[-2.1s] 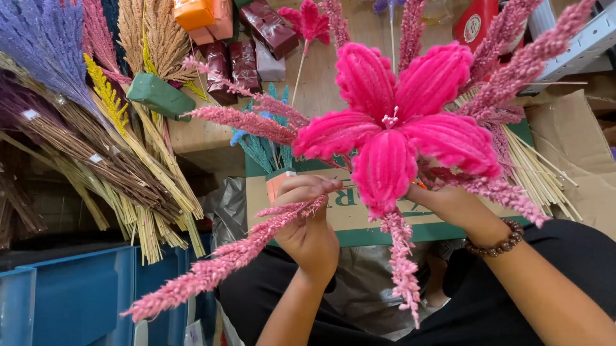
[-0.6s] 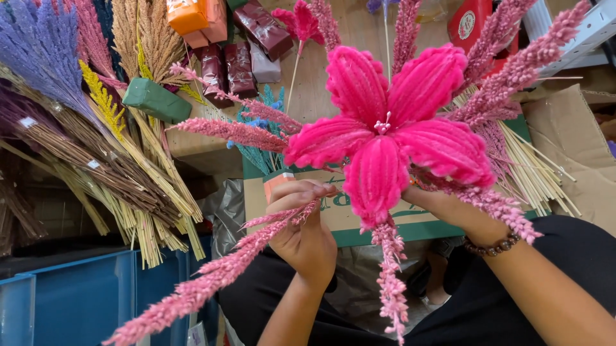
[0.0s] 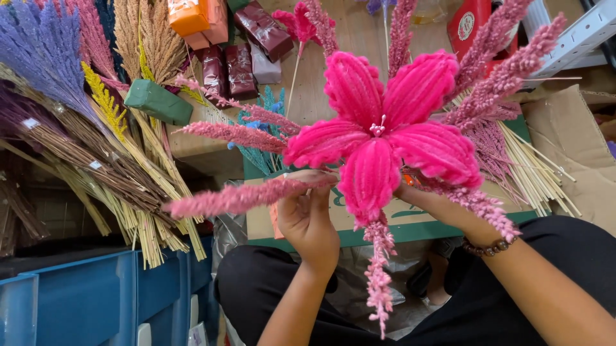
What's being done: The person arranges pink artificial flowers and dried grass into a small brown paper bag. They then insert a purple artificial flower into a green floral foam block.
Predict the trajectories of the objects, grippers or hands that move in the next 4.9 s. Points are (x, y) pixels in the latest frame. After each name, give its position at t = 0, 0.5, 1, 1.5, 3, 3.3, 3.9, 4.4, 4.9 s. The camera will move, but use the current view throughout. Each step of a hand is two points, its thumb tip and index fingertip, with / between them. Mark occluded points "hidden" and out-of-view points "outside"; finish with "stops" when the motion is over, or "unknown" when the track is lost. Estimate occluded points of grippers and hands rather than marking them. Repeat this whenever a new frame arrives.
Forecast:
pink flower arrangement in brown paper base: (376, 151) (380, 140) (377, 136) (370, 132) (384, 108) (389, 109) (393, 113) (396, 115) (397, 117)
pink dried grass stem: (252, 195) (286, 163) (293, 153) (288, 135) hidden hidden hidden hidden hidden
pink dried grass stem: (505, 79) (495, 58) (482, 59) (469, 54) (465, 54) (487, 55) (552, 64) (541, 63) (518, 64)
left hand: (327, 177)/(325, 177) (343, 177)/(338, 183) (342, 174)/(342, 181) (341, 174)/(339, 175) (393, 181)/(366, 144) stops
right hand: (401, 197)/(398, 174) (386, 190)/(381, 151) (395, 192)/(389, 155) (388, 194)/(382, 161) (417, 148)/(413, 150) (432, 139)/(421, 142) (461, 121)/(452, 127) (461, 117)/(451, 124) (442, 121)/(433, 125)

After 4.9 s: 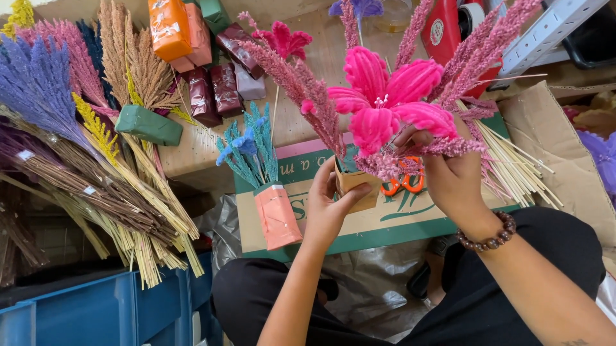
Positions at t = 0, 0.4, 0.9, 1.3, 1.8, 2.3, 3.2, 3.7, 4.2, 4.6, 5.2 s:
pink flower arrangement in brown paper base: (373, 124) (371, 124) (363, 121) (357, 123) (354, 121) (354, 118) (354, 109) (358, 116) (366, 127) (359, 124) (358, 119)
pink dried grass stem: (472, 69) (456, 65) (446, 60) (442, 64) (436, 66) (432, 65) hidden hidden hidden hidden hidden
left hand: (375, 190)/(350, 153) (375, 193)/(350, 156) (377, 192)/(352, 155) (371, 195)/(351, 171) (373, 192)/(355, 169) (377, 190)/(357, 162) (374, 185)/(346, 156) (378, 190)/(348, 158) (370, 190)/(338, 159) stops
right hand: (409, 127)/(403, 131) (403, 137)/(388, 147) (398, 144)/(383, 157) (399, 150)/(383, 158) (396, 151)/(389, 156) (394, 146)/(394, 150) (374, 154)/(377, 149) (387, 152)/(386, 157) (384, 157)/(383, 156) (384, 162)/(386, 154) (381, 157)/(386, 157)

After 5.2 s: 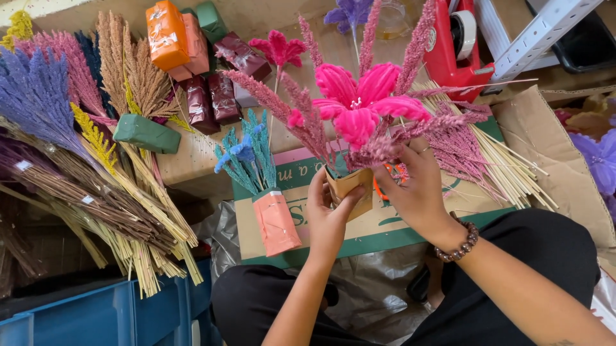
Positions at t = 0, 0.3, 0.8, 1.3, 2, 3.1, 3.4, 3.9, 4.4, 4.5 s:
pink flower arrangement in brown paper base: (355, 125) (357, 126) (358, 127) (369, 127) (349, 117) (367, 125) (369, 126) (365, 124) (371, 127) (370, 127)
pink dried grass stem: hidden hidden hidden hidden hidden (432, 165) (435, 170) (465, 169) (486, 158) (486, 159)
right hand: (378, 162)/(383, 162) (384, 165)/(387, 164) (384, 168)/(391, 164) (364, 168)/(377, 169) (369, 169)/(382, 157) (362, 169)/(359, 169) (369, 173)/(362, 173) (381, 166)/(375, 170) (386, 164)/(379, 174) (384, 165)/(379, 176)

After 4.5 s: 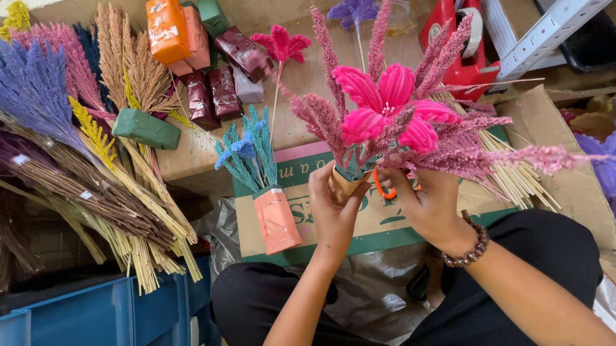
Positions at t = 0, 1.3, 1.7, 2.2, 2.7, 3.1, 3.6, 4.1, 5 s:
pink flower arrangement in brown paper base: (373, 125) (376, 128) (375, 129) (371, 130) (372, 126) (370, 122) (369, 121) (365, 119) (351, 112)
pink dried grass stem: (491, 159) (473, 158) (442, 167) (415, 168) (391, 162) (372, 158) (377, 154) (360, 141) hidden
right hand: (388, 164)/(382, 175) (385, 165)/(379, 173) (379, 171)/(377, 180) (372, 173)/(373, 180) (368, 174)/(372, 179) (366, 172)/(370, 174) (364, 171)/(371, 173) (372, 170)/(370, 164) (391, 144)/(390, 137)

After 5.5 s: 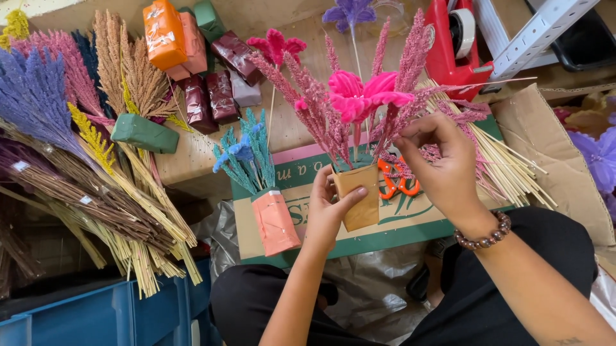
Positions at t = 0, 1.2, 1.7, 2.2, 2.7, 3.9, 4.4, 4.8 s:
right hand: (397, 136)/(405, 135) (379, 151)/(384, 142) (382, 152)/(387, 140) (385, 141)/(390, 138) (389, 138)/(391, 131) (395, 137)/(400, 127) (392, 138)/(397, 122) (384, 146)/(384, 136)

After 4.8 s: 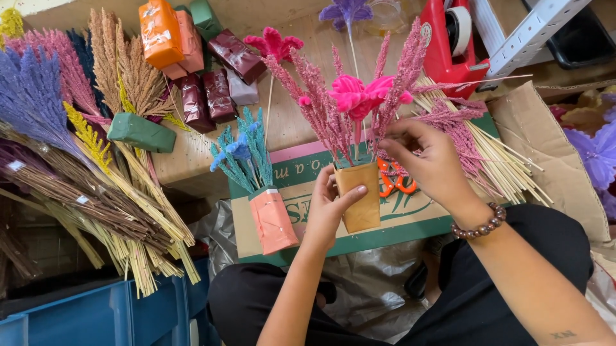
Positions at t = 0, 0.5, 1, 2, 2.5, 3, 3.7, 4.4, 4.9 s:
pink flower arrangement in brown paper base: (357, 115) (356, 116) (360, 117) (360, 116) (356, 149) (366, 137) (357, 137) (319, 126) (324, 120)
left hand: (371, 190)/(350, 163) (368, 189)/(346, 163) (371, 192)/(350, 166) (372, 193)/(352, 164) (353, 186)/(336, 164) (357, 178)/(331, 140) (363, 183)/(334, 151) (340, 166)/(304, 140) (337, 165)/(296, 146)
right hand: (381, 144)/(381, 134) (380, 149)/(377, 142) (382, 148)/(380, 142) (387, 139)/(392, 133) (421, 151)/(424, 138) (351, 169)/(357, 148) (349, 171)/(366, 163) (341, 185)/(357, 158) (318, 228)/(320, 223)

